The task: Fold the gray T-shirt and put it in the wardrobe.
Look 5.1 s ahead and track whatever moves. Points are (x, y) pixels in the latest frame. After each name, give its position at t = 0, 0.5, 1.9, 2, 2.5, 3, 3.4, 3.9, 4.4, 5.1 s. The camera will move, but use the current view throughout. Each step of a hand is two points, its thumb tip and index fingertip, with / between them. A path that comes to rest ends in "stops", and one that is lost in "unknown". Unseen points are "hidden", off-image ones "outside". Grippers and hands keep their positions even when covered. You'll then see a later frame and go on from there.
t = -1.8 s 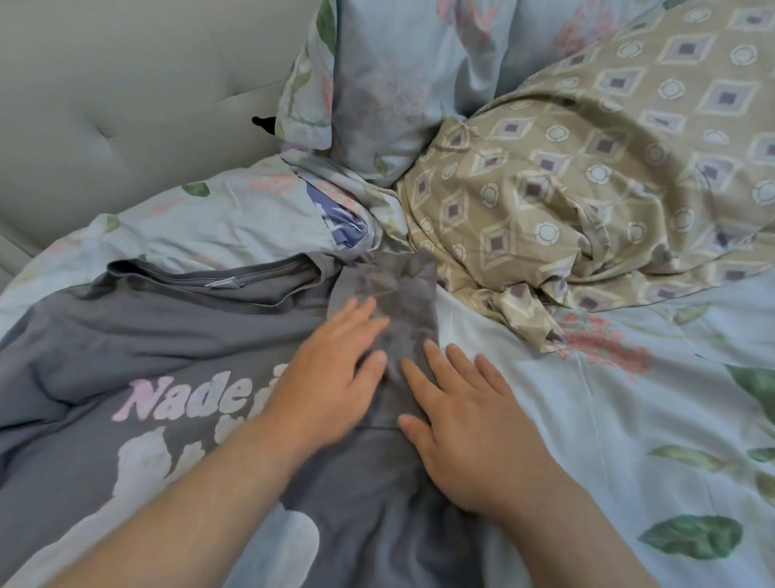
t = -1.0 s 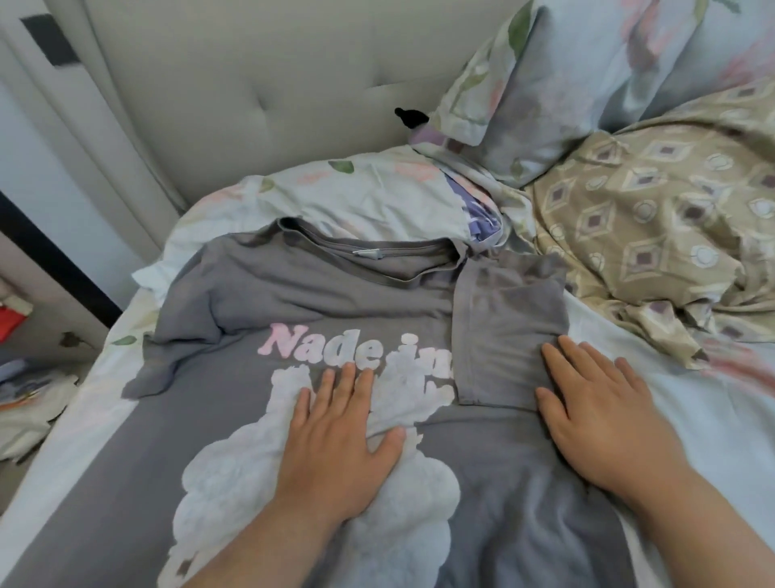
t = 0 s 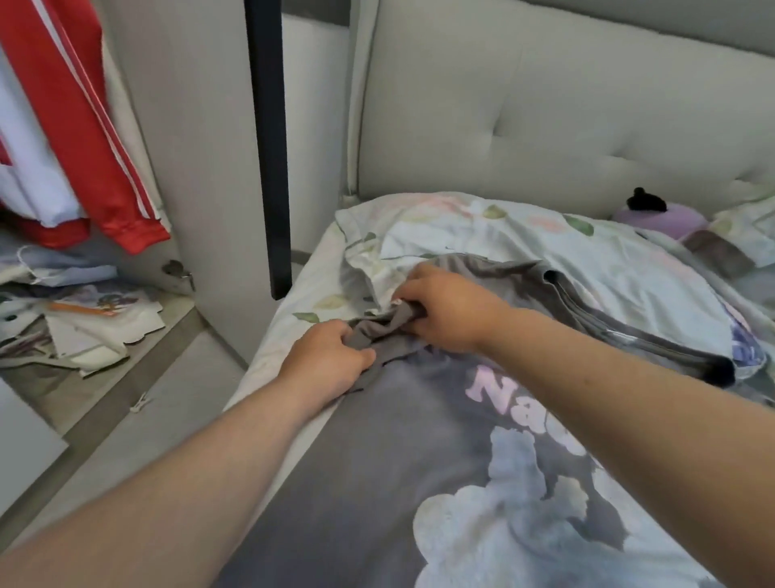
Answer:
gray printed T-shirt: (509, 509) (513, 494) (516, 496) (519, 494) (516, 494) (540, 525) (544, 534) (546, 533) (540, 538) (509, 536)
left hand: (374, 350)/(353, 353) (325, 259)/(323, 244) (326, 274)/(331, 251) (336, 299)/(344, 278) (359, 282)/(363, 281) (438, 367)/(415, 358) (452, 381)/(429, 380) (417, 400)/(396, 412) (466, 346)/(438, 331) (463, 312)/(449, 311)
right hand: (410, 328)/(407, 313) (389, 246)/(399, 264) (394, 246)/(375, 243) (398, 217)/(384, 212) (426, 218)/(419, 201) (529, 302)/(533, 316) (449, 289)/(453, 281) (488, 269)/(486, 273) (656, 308)/(619, 290) (661, 386)/(668, 387)

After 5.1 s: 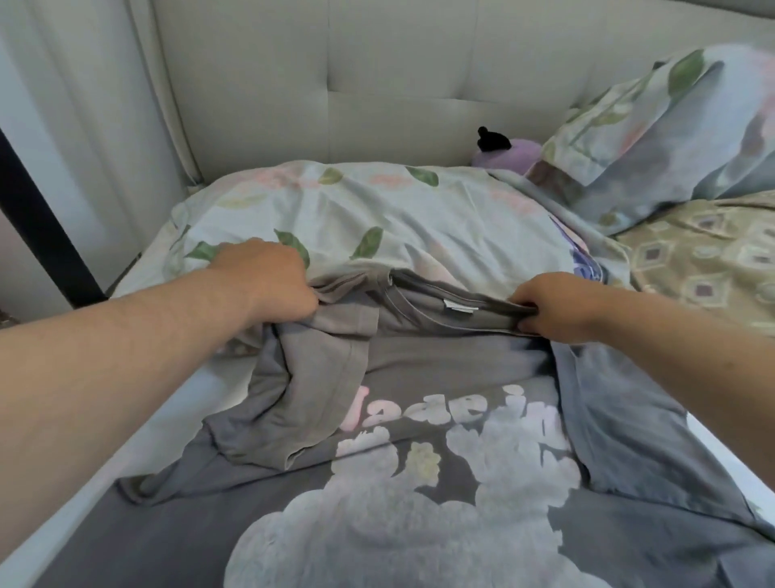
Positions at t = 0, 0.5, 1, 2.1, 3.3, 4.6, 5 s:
gray printed T-shirt: (412, 509) (403, 512) (392, 501) (383, 504) (383, 504) (434, 506) (420, 570)
left hand: (302, 293)/(284, 296) (348, 274)/(323, 289) (323, 234)/(298, 243) (359, 412)/(337, 347) outside unknown
right hand: (518, 322)/(521, 321) (574, 321)/(576, 314) (536, 262)/(553, 261) (507, 381)/(504, 334) outside unknown

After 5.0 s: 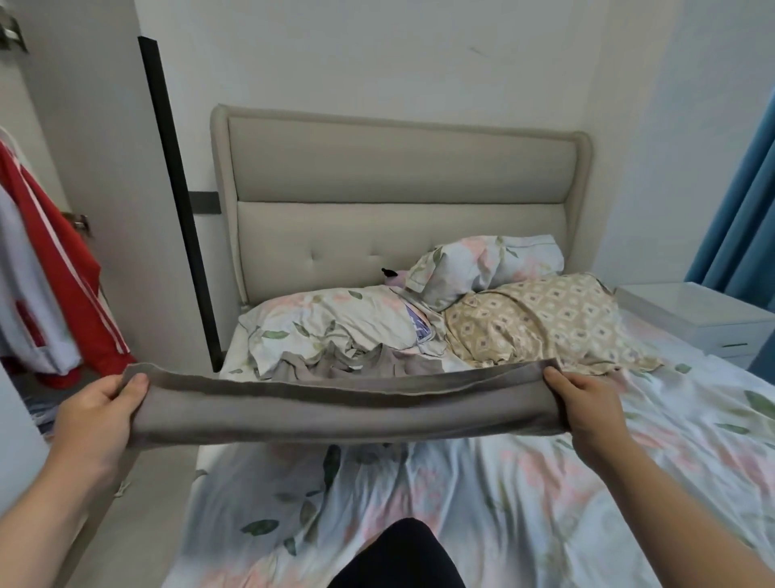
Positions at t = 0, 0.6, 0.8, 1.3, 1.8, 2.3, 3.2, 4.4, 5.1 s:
gray printed T-shirt: (351, 406) (355, 461) (355, 470) (359, 472) (360, 467) (353, 449) (355, 430) (355, 438) (349, 451)
left hand: (132, 375)/(143, 382) (129, 434)/(139, 441) (174, 412)/(177, 423) (233, 394)/(232, 397) (260, 370)/(258, 373) (233, 489)/(233, 500) (211, 466)/(221, 454) (212, 372)/(225, 379) (304, 436)/(297, 412)
right hand: (544, 371)/(540, 381) (560, 428)/(558, 436) (536, 402)/(550, 415) (492, 378)/(481, 387) (453, 357)/(447, 357) (487, 479)/(487, 489) (504, 450)/(495, 442) (482, 352)/(473, 351) (442, 411)/(435, 395)

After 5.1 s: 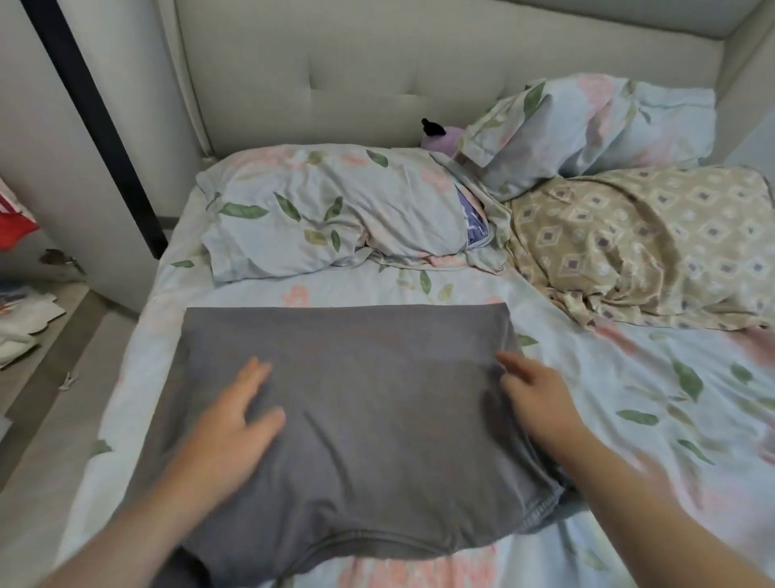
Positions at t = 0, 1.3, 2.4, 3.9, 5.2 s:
gray printed T-shirt: (351, 430) (341, 385) (271, 417) (213, 480) (202, 507)
left hand: (275, 402)/(265, 356) (536, 368)/(495, 339) (230, 327)/(248, 303) (70, 585)/(61, 543) (108, 518)/(103, 513)
right hand: (508, 377)/(496, 346) (539, 471)/(562, 501) (179, 480)/(193, 495) (339, 542)/(339, 531) (312, 432)/(310, 451)

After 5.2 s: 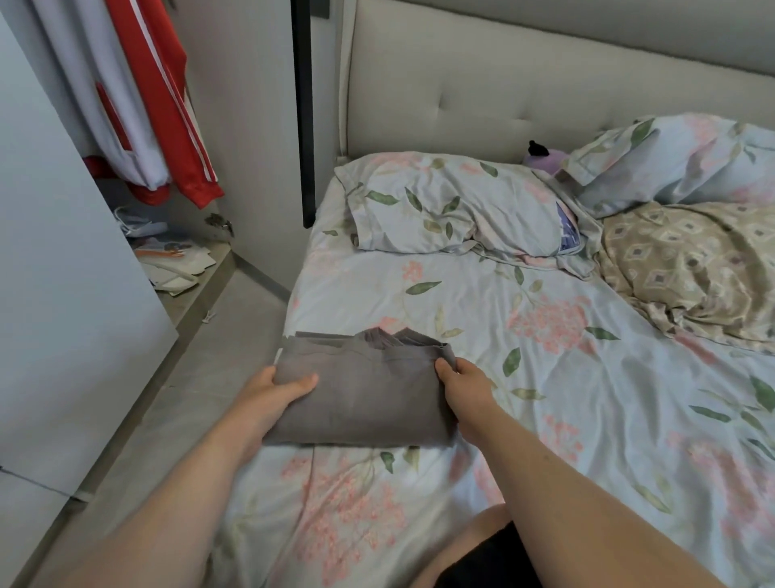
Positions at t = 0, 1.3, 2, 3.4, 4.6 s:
gray printed T-shirt: (363, 390) (367, 385) (366, 380) (351, 356) (194, 25)
left hand: (316, 376)/(310, 374) (307, 355)/(293, 361) (364, 377)/(351, 338) (300, 323)/(304, 329) outside/(141, 14)
right hand: (439, 359)/(434, 375) (448, 366)/(452, 378) (388, 362)/(398, 336) (412, 324)/(411, 328) (312, 16)/(302, 27)

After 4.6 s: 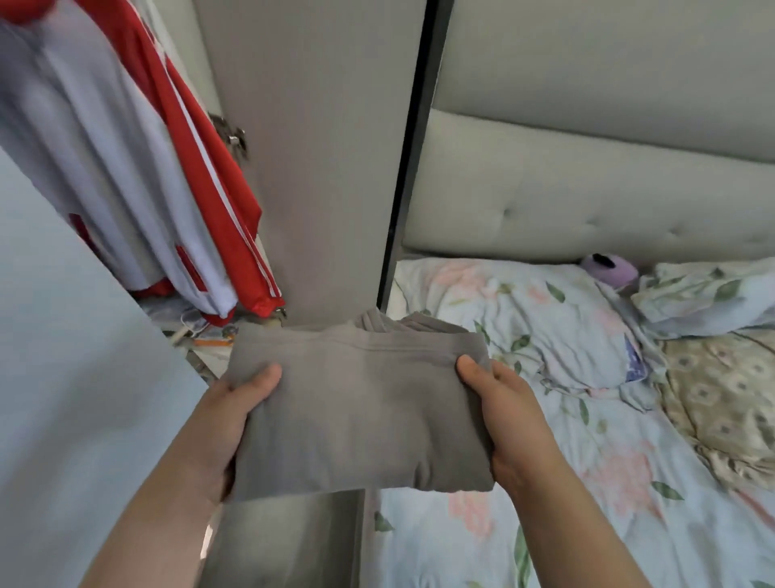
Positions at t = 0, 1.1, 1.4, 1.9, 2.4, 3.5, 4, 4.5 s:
gray printed T-shirt: (361, 410) outside outside hidden hidden outside outside outside
right hand: (457, 358)/(446, 364) outside outside unknown

